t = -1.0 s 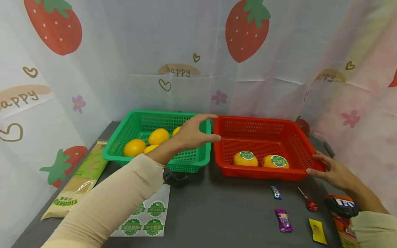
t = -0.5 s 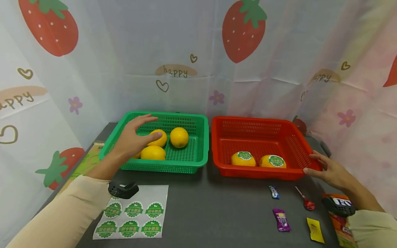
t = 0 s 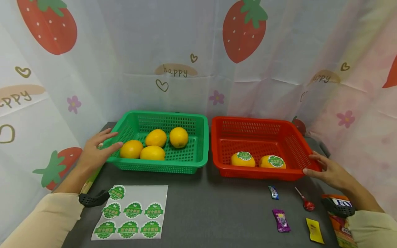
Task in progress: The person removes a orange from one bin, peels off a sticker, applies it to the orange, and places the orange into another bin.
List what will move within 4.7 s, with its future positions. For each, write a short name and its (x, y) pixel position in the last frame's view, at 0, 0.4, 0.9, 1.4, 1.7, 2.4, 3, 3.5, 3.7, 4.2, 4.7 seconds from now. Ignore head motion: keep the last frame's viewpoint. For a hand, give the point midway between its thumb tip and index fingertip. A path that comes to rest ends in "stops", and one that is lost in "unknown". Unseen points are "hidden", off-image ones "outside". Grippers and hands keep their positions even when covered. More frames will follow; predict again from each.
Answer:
orange: (179, 137) (179, 137) (179, 137) (179, 137) (179, 137) (176, 136) (180, 134) (179, 134) (186, 140) (200, 181) (200, 200)
left hand: (123, 137) (120, 146) (119, 147) (120, 146) (120, 146) (119, 147) (119, 147) (119, 147) (120, 147) (119, 146) (111, 145)
right hand: (296, 160) (298, 151) (268, 122) (211, 111) (186, 114) (168, 131) (175, 131) (180, 125) (185, 133) (198, 171) (199, 189)

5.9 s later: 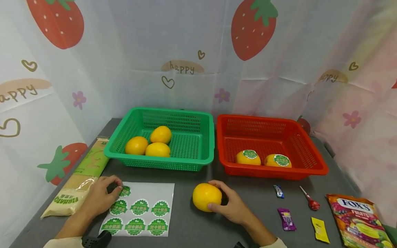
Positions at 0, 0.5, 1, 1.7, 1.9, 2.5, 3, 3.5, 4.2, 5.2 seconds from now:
orange: (207, 197) (206, 197) (207, 197) (207, 198) (207, 197) (208, 199) (207, 200) (207, 199) (209, 198) (248, 143)
round green and white sticker: (123, 190) (143, 179) (188, 186) (209, 193) (208, 193) (208, 195) (209, 195) (208, 194) (209, 191) (248, 136)
left hand: (125, 182) (141, 170) (185, 175) (204, 182) (206, 182) (211, 187) (205, 184) (207, 187) (209, 191) (245, 139)
right hand: (205, 188) (205, 188) (205, 188) (205, 189) (205, 189) (206, 182) (206, 182) (240, 170) (293, 154) (299, 161)

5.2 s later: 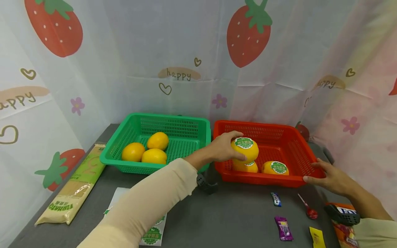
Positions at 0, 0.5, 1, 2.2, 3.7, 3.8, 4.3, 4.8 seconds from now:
orange: (244, 149) (264, 146) (258, 154) (248, 144) stops
round green and white sticker: (244, 143) (266, 141) (258, 146) hidden hidden hidden hidden hidden
left hand: (241, 145) (258, 143) (252, 146) (201, 118) (120, 148) stops
right hand: (297, 168) (296, 168) (298, 167) (297, 167) (296, 166) (292, 160) (245, 133) (194, 133)

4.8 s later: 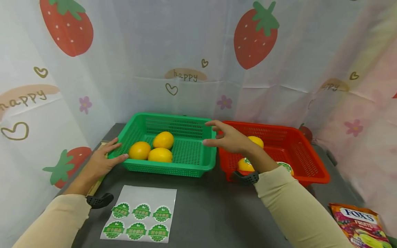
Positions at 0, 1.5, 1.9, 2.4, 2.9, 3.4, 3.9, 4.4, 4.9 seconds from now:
orange: (160, 156) (160, 154) (173, 141) (198, 162) (211, 200) (212, 206) stops
round green and white sticker: (162, 214) (162, 214) (162, 214) (162, 214) (162, 214) (162, 214) (162, 214) (162, 210) (171, 199)
left hand: (127, 147) (127, 147) (127, 147) (127, 147) (127, 144) (143, 154) (165, 188) (163, 197) (171, 187)
right hand: (202, 133) (158, 150) (169, 138) (197, 157) (209, 191) (209, 197) stops

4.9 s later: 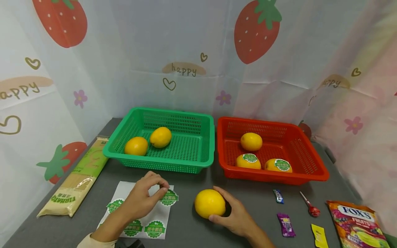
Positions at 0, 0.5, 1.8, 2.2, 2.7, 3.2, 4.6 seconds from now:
orange: (210, 204) (210, 204) (210, 204) (210, 204) (209, 204) (210, 205) (236, 141)
round green and white sticker: (169, 197) (193, 193) (211, 202) (212, 202) (211, 202) (211, 203) (236, 137)
left hand: (168, 184) (192, 179) (215, 196) (208, 187) (206, 189) (207, 190) (234, 138)
right hand: (208, 194) (208, 194) (208, 194) (209, 191) (211, 188) (252, 169) (298, 165)

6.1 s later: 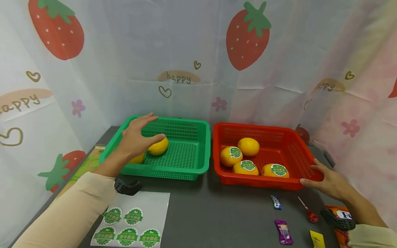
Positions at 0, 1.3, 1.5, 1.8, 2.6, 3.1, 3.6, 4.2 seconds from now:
orange: (158, 145) (158, 145) (158, 145) (158, 145) (156, 144) (169, 155) (173, 160) (173, 161)
left hand: (162, 127) (119, 149) stops
right hand: (296, 169) (277, 135) (253, 119) (211, 113) (160, 133) (163, 143) (173, 156) (168, 152)

